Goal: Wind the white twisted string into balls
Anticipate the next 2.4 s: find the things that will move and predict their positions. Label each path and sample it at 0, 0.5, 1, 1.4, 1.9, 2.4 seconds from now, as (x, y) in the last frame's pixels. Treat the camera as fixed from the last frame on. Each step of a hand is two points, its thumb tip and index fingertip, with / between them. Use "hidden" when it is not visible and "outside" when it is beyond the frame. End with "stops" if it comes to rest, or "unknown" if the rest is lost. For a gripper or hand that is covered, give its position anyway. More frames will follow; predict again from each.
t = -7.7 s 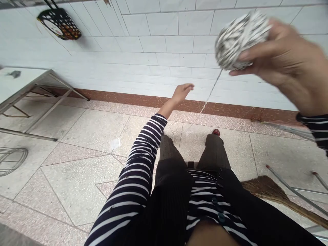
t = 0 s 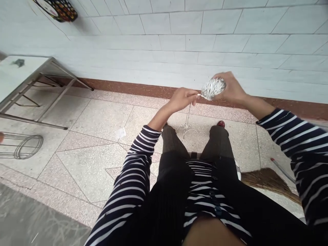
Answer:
ball of white twisted string: hidden (214, 94) (213, 106) (215, 111) (227, 108) (227, 99)
left hand: (199, 97)/(198, 101) (205, 95)/(201, 102) (204, 103)/(201, 109) (204, 107)/(202, 110) (198, 102)/(193, 111) (201, 105)/(203, 99)

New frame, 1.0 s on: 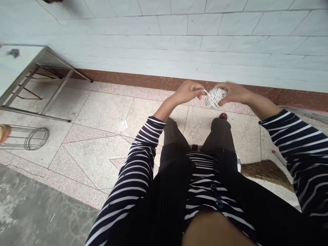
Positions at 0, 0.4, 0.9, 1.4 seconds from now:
ball of white twisted string: (216, 97) (218, 103) (231, 99) (231, 89)
left hand: (206, 94)/(202, 100) (206, 98)/(204, 102) (200, 92)/(194, 102) (203, 96)/(205, 90)
right hand: (217, 104)/(215, 90) (222, 108)/(213, 95) (234, 107)/(219, 84) (237, 97)/(219, 74)

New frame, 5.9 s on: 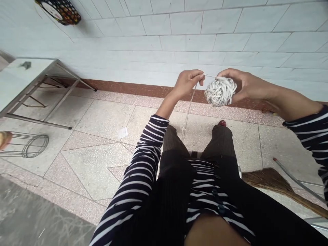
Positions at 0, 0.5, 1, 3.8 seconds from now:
ball of white twisted string: (220, 92) (221, 96) (221, 100) outside
left hand: (206, 73)/(202, 81) (212, 97)/(208, 104) (208, 89)/(206, 93) (221, 42)/(228, 41)

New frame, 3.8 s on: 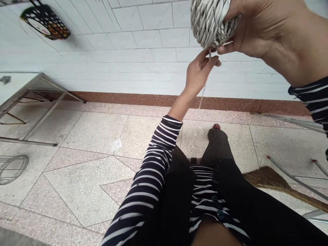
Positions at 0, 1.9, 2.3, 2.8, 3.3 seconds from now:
ball of white twisted string: (214, 20) (223, 35) (209, 98) (224, 66) (219, 100)
left hand: (208, 54)/(214, 53) (212, 94)/(208, 104) (204, 86)/(198, 92) (207, 108)/(203, 112) (204, 99)/(201, 104)
right hand: (212, 27)/(210, 16) (213, 62)/(221, 21) (205, 109)/(205, 92) (215, 84)/(226, 58) (222, 108)/(215, 94)

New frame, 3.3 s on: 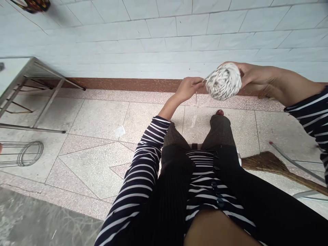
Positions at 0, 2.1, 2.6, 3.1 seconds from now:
ball of white twisted string: (223, 81) hidden (251, 31) (230, 74)
left hand: (207, 81)/(203, 87) (200, 96)/(201, 101) (196, 100)/(196, 106) (204, 84)/(203, 90)

